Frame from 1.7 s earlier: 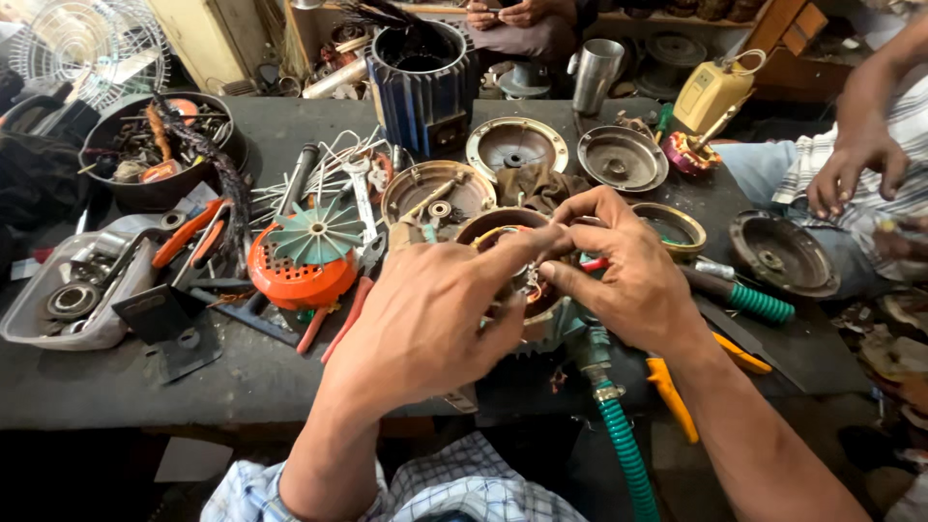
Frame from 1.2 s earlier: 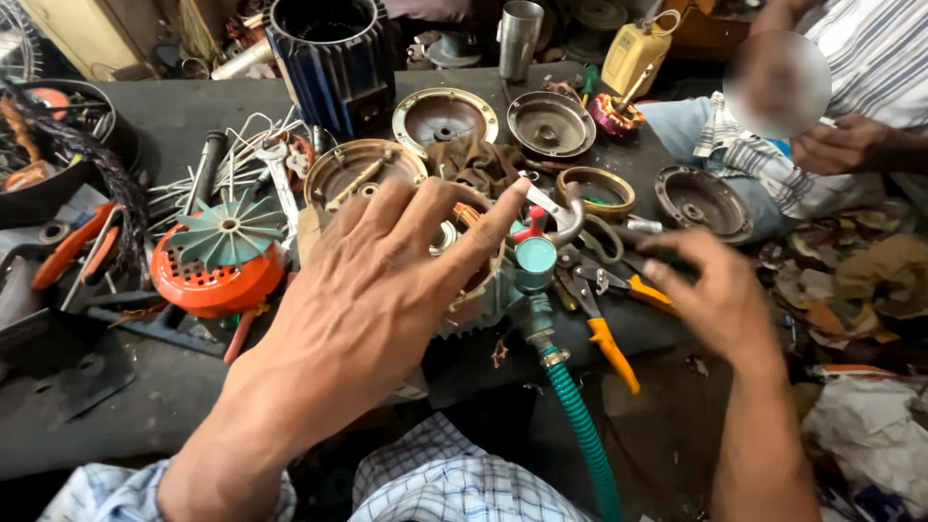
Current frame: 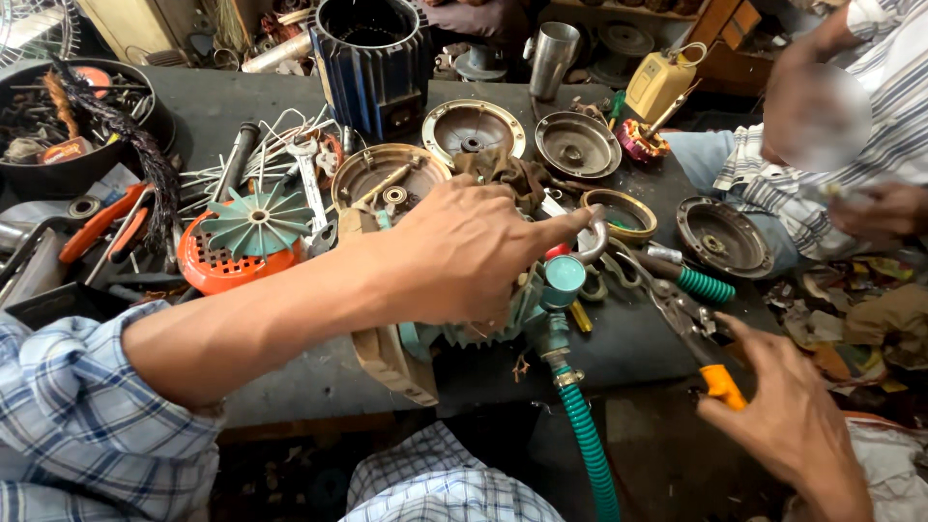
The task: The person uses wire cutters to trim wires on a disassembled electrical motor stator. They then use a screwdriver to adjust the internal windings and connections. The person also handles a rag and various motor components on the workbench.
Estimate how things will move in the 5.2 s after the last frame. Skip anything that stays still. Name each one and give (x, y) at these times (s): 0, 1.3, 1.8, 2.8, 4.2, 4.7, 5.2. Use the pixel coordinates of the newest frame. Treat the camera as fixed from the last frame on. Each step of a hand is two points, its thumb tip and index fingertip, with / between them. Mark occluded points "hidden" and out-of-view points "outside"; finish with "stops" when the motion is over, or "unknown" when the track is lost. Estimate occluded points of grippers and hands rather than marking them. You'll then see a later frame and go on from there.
orange-handled metal snips: (696, 341) (671, 321) (655, 333) (584, 363) (703, 296) (688, 277) (677, 270)
left hand: (466, 293)/(579, 202) (507, 254)/(584, 193) (500, 220)/(551, 142) (522, 271)/(593, 158) (508, 238)/(602, 175) (507, 244)/(583, 176) (503, 245)/(585, 180)
right hand: (705, 402)/(736, 315) (730, 400)/(682, 294) (687, 417)/(670, 330) (572, 420)/(606, 337) (762, 358)/(714, 255) (810, 353)/(718, 234) (798, 315)/(701, 245)

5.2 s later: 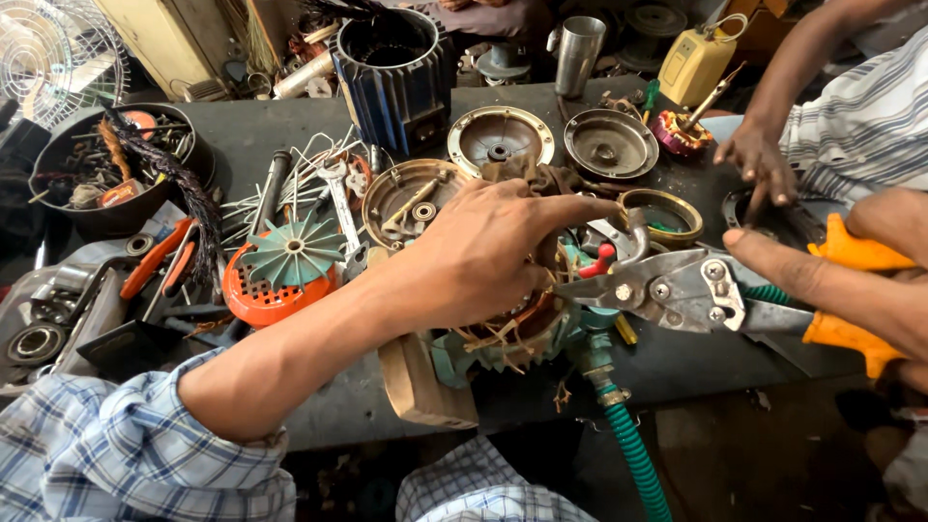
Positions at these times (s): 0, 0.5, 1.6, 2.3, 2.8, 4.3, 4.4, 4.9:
orange-handled metal snips: (722, 293) (723, 292) (756, 350) (722, 342) stops
yellow tester screwdriver: (625, 328) (625, 328) (625, 328) (625, 328) (625, 328) (625, 328) (625, 328) (657, 317)
left hand: (530, 270)/(614, 197) (528, 268)/(618, 195) (547, 274)/(635, 200) (561, 268)/(625, 176) (542, 253)/(616, 176) (525, 204)/(571, 175) (526, 212)/(564, 184) (550, 234)/(586, 176)
right hand: (866, 324)/(748, 252) (801, 293)/(722, 254) (801, 411)/(790, 337) (650, 331)/(659, 264) (551, 276)/(551, 253) (659, 207)/(650, 200) (634, 232)/(623, 224) (624, 339)/(634, 312)

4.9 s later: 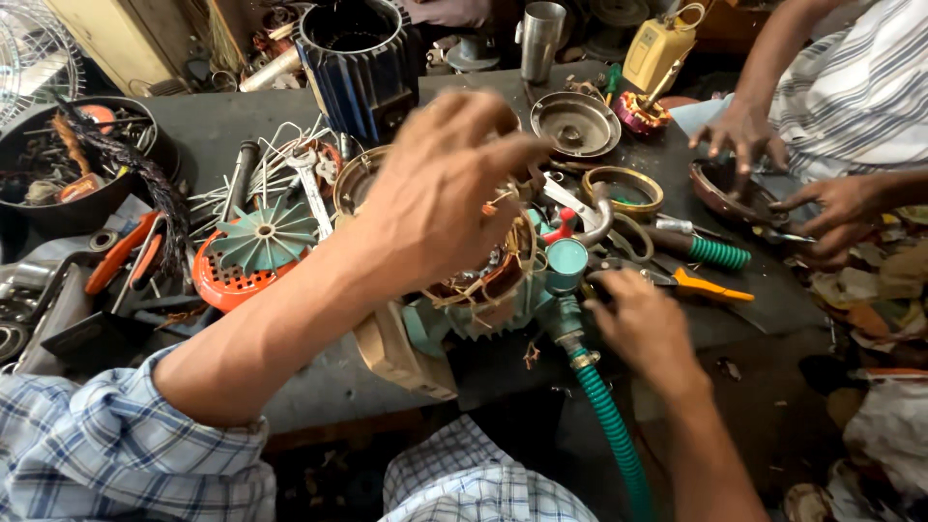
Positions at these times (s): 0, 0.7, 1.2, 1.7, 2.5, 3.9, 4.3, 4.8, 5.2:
yellow tester screwdriver: (614, 280) (663, 249) (582, 297) (572, 295) (550, 298) (540, 275) (535, 278) (532, 280) (536, 272)
left hand: (509, 197)/(539, 139) (506, 233)/(581, 172) (488, 233)/(553, 181) (494, 236)/(554, 177) (494, 245)/(553, 190) (498, 243)/(557, 179) (498, 246)/(555, 176) (490, 243)/(548, 171) (488, 238)/(549, 169)
right hand: (593, 307)/(600, 281) (672, 258)/(674, 230) (600, 322)/(589, 276) (598, 342)/(591, 291) (570, 350)/(548, 304) (562, 336)/(553, 276) (541, 342)/(548, 279) (537, 341)/(548, 278) (544, 328)/(550, 267)

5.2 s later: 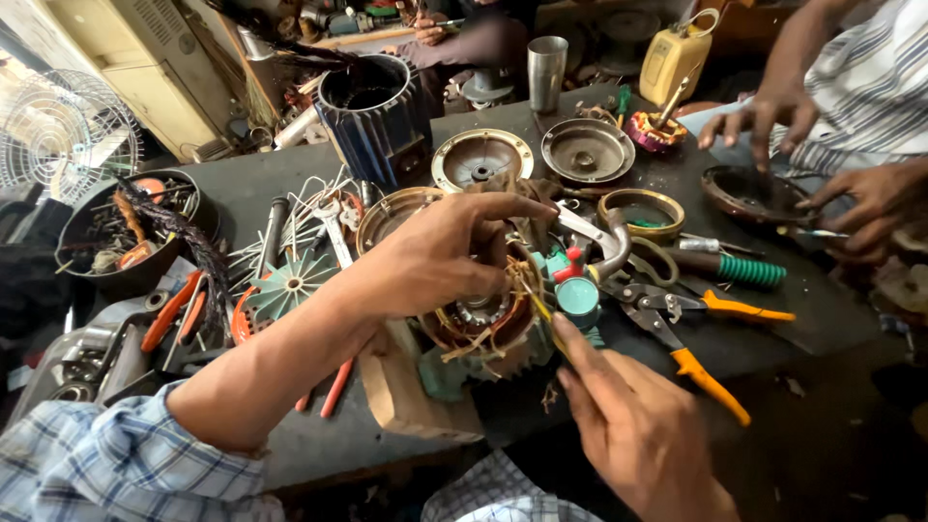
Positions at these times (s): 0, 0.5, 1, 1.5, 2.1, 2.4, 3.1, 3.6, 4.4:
yellow tester screwdriver: (548, 318) (586, 358) (553, 332) (547, 328) (549, 328) (546, 326) (644, 330) (675, 290) (673, 300)
left hand: (496, 286)/(553, 213) (499, 285)/(551, 209) (503, 289)/(560, 215) (502, 292)/(560, 203) (504, 291)/(556, 205) (507, 291)/(554, 202) (493, 257)/(551, 183) (489, 233)/(538, 181) (524, 162)/(573, 134)
right hand: (563, 372)/(562, 311) (589, 376)/(577, 324) (566, 383)/(558, 318) (555, 396)/(561, 329) (555, 394)/(560, 325) (554, 392)/(560, 331) (631, 343)/(644, 286) (664, 305)/(681, 255) (669, 313)/(668, 280)

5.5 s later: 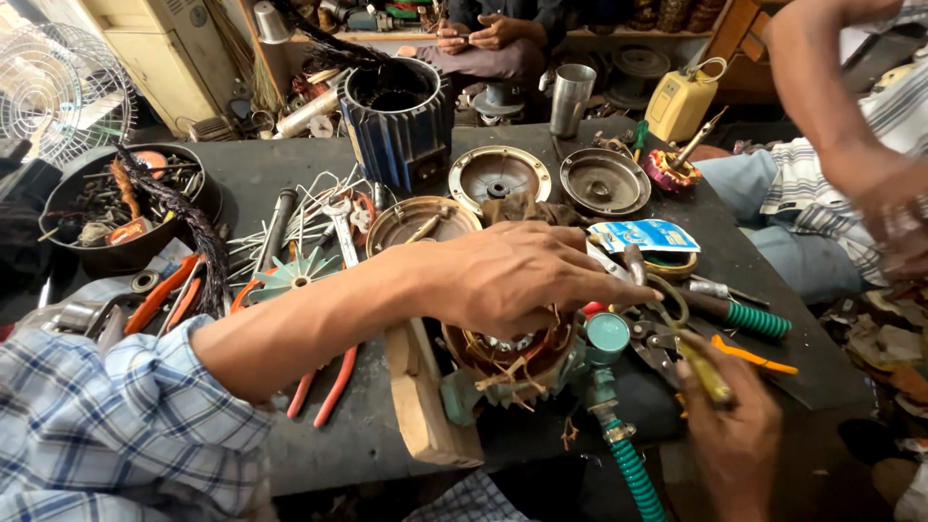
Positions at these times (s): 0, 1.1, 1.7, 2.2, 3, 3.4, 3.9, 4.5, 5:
yellow tester screwdriver: (696, 362) (657, 377) (725, 332) hidden hidden hidden hidden hidden (640, 324)
lead wire with cream sleeve: hidden hidden hidden hidden (596, 292) (640, 288) (651, 300) (660, 377) (633, 369)
left hand: (546, 309)/(656, 282) (550, 300)/(631, 255) (571, 252)/(605, 218) (567, 230)/(594, 192) (508, 286)/(522, 224) (446, 297)/(471, 259) (517, 404)/(548, 274) (576, 481)/(585, 417) (595, 455)/(610, 397)
right hand: (684, 366)/(691, 336) (632, 370)/(646, 353) (711, 332)/(726, 323) (645, 339)/(647, 302) (588, 303)/(586, 293) (619, 287)/(624, 276) (627, 298)/(627, 284) (604, 348)/(612, 337) (672, 319)/(676, 301)

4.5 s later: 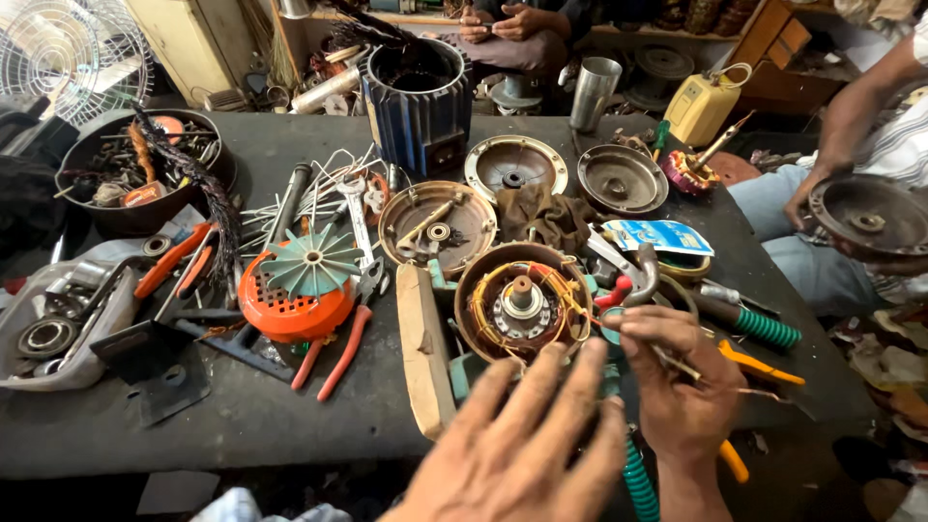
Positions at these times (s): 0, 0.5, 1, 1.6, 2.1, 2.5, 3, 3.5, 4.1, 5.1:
orange-handled metal snips: (732, 370) (732, 370) (732, 370) (732, 370) (732, 370) (732, 370) (708, 362) (840, 385) (744, 287) (738, 315)
lead wire with cream sleeve: (679, 365) (652, 356) (668, 358) (677, 318) (674, 351) (672, 314) stops
left hand: (591, 457)/(604, 396) (607, 436)/(628, 381) (593, 453)/(616, 443) (581, 467)/(598, 420) (606, 379)/(594, 353) (609, 375)/(596, 368) (615, 381)/(611, 351) (608, 380)/(599, 370) (599, 379)/(596, 381) (611, 375)/(589, 388)
right hand: (621, 336)/(631, 325) (692, 312)/(699, 294) (598, 347)/(566, 326) (608, 305)/(617, 298) (607, 319)/(621, 319) (688, 386)/(722, 308) (728, 437)/(738, 359) (844, 458)/(870, 367) (789, 257)/(812, 183) (772, 272)/(764, 237)

